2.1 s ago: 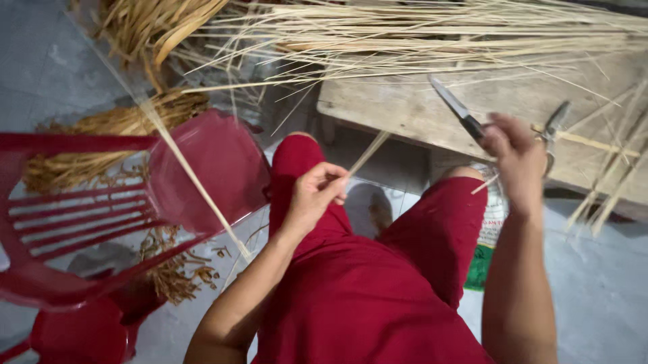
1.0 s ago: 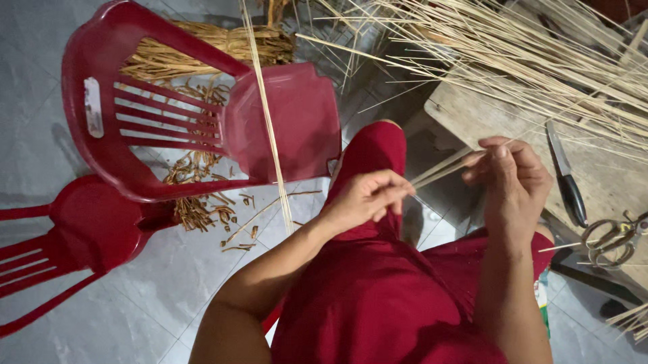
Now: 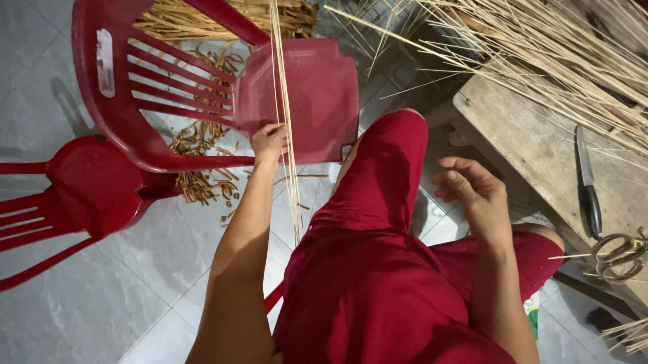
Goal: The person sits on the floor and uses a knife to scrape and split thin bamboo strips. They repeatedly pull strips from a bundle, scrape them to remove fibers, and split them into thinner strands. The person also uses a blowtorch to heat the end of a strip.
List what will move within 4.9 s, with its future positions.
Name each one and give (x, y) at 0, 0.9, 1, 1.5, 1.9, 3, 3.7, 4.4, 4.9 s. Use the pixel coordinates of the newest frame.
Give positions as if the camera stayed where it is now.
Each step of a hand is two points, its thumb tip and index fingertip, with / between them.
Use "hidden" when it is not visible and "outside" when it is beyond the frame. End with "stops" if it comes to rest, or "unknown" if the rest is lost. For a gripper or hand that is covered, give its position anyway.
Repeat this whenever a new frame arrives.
black-handled knife: (588, 183) (608, 177) (607, 176) (589, 179) (592, 179) (560, 171) (612, 145) (625, 195) (569, 209)
long bamboo strip: hidden (539, 81) (539, 81) (539, 81) (522, 88) (527, 171) (535, 132) (634, 151) outside
left hand: (286, 127)/(285, 124) (444, 98)/(454, 89) (470, 82)/(482, 74) (449, 54)/(458, 41) (451, 72)/(456, 66) (475, 167)/(488, 158) (460, 120)/(475, 108) (567, 146)/(587, 129) (579, 174)/(611, 162)
right hand: (451, 173)/(445, 163) (601, 202)/(627, 190) (595, 203)/(622, 190) (590, 193)/(608, 186) (591, 196)/(608, 187) (539, 168)/(522, 165) (604, 135)/(580, 133) (619, 215)/(588, 180) (550, 232)/(596, 163)

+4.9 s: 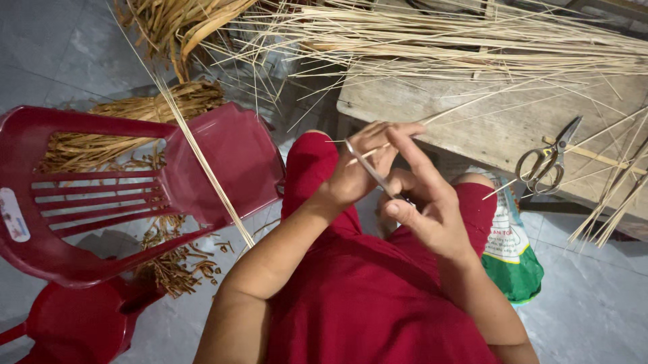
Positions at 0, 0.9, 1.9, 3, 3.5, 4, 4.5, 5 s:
black-handled knife: (382, 183) (444, 140) (425, 175) (425, 176) (418, 166) (396, 176) (452, 153) (424, 155)
long bamboo strip: (456, 108) (441, 104) (442, 109) (445, 109) (451, 127) (459, 128) (443, 136) (442, 130)
left hand: (403, 147)/(418, 128) (419, 146)/(422, 129) (425, 167)/(442, 142) (415, 163)/(437, 143) (382, 149)/(387, 145) (377, 175)/(375, 165) (300, 197)/(309, 180) (380, 177)/(378, 142)
right hand: (388, 205)/(395, 138) (446, 161)/(444, 122) (422, 198)/(440, 158) (425, 200)/(437, 163) (413, 184)/(426, 150) (392, 191)/(411, 163) (443, 155)/(469, 131) (414, 162)/(441, 136)

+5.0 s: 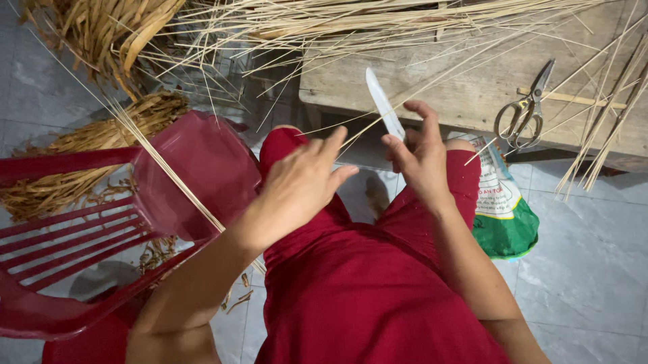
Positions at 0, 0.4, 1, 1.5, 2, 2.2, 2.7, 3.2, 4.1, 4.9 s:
black-handled knife: (395, 129) (470, 112) (392, 127) (441, 107) (434, 109) (474, 100) (530, 111) (467, 125) (503, 106) (552, 137)
long bamboo strip: (410, 99) (398, 123) (368, 122) (332, 159) (340, 155) (341, 160) (297, 158) (383, 124) (446, 125) (392, 117)
thin split-off bamboo strand: hidden hidden hidden hidden hidden hidden hidden (418, 135) (450, 164) (456, 154)
left hand: (349, 164)/(340, 127) (290, 170)/(303, 154) (348, 146)/(356, 130) (296, 186)/(308, 172) (330, 166)/(338, 149) (306, 184)/(318, 170) (288, 170)/(301, 162) (385, 126)/(394, 121) (434, 130)/(443, 128) (285, 120)/(295, 118)
right hand: (386, 139)/(409, 106) (463, 107)/(477, 80) (382, 134)/(390, 103) (429, 105)/(436, 78) (426, 110)/(433, 80) (466, 94)/(476, 65) (540, 73)/(536, 60) (462, 104)/(460, 116) (485, 104)/(479, 100) unknown

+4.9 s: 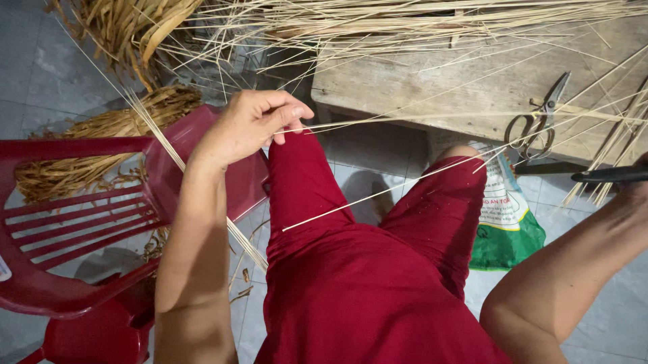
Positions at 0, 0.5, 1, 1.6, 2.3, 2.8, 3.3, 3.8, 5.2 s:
black-handled knife: (564, 148) (586, 164) (428, 124) (551, 125) (432, 154) (388, 157) (399, 155) (409, 148) (463, 122)
long bamboo strip: (405, 117) (393, 86) (413, 113) (374, 109) (371, 127) (379, 128) (385, 138) (388, 140) (370, 155)
left hand: (299, 115)/(309, 114) (321, 110)/(333, 111) (369, 130)/(376, 131) (317, 119)/(324, 120) (324, 149)/(331, 152) (343, 155)/(352, 152) (348, 158)/(359, 161) (351, 162)/(359, 160) (322, 177)/(331, 166)

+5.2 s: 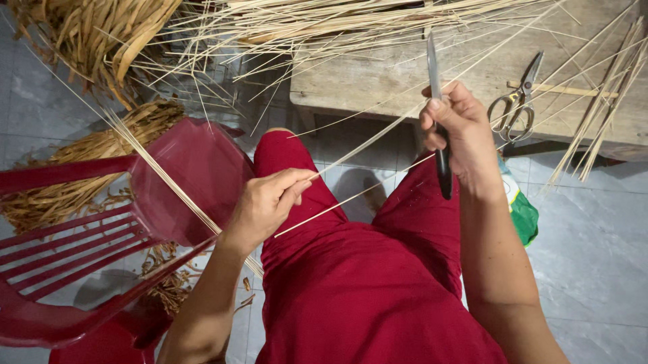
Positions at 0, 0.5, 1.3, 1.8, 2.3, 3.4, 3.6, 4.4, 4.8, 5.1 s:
black-handled knife: (438, 113) (512, 121) (387, 142) (381, 146) (432, 114) (597, 98) (607, 124) (467, 138) (435, 156) (452, 158)
long bamboo strip: (349, 156) (324, 147) (354, 143) (354, 144) (331, 164) (344, 173) (274, 170) (218, 226) (147, 209) (143, 214)
left hand: (303, 183)/(312, 171) (294, 172)/(304, 167) (327, 165)/(334, 161) (330, 165)/(339, 159) (304, 182)/(313, 173) (281, 199)/(294, 197) (267, 186)/(281, 179) (245, 197)/(256, 190) (162, 215)/(155, 204) (153, 217)/(143, 207)
right hand: (435, 101)/(430, 96) (514, 82)/(515, 53) (375, 134)/(369, 125) (370, 138)/(366, 132) (422, 105)/(419, 97) (601, 77)/(614, 66) (625, 93)/(631, 89) (467, 122)/(460, 90) (434, 142)/(426, 113) (450, 142)/(442, 118)

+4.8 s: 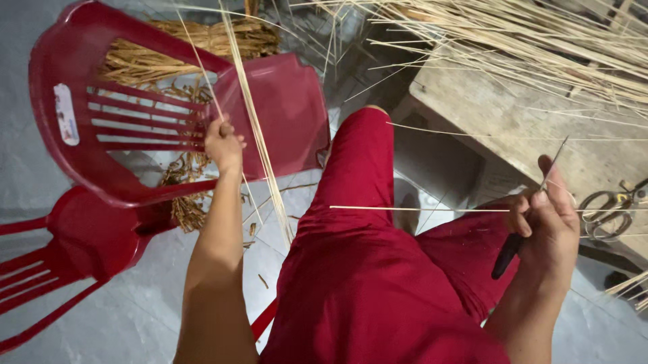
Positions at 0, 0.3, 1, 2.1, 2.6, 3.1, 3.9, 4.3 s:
black-handled knife: (530, 210) (541, 221) (520, 218) (512, 208) (509, 212) (503, 217) (498, 219) (496, 222)
long bamboo strip: (221, 116) (220, 119) (244, 128) hidden hidden hidden (233, 118) hidden
left hand: (230, 129)/(230, 116) (226, 127)/(223, 113) (254, 140)/(248, 130) unknown
right hand: (540, 197)/(544, 167) (552, 205)/(552, 179) (532, 201)/(526, 177) (518, 191)/(518, 167) (514, 195)/(517, 168) (510, 199)/(510, 174) (504, 204)/(507, 173) (504, 204)/(513, 172)

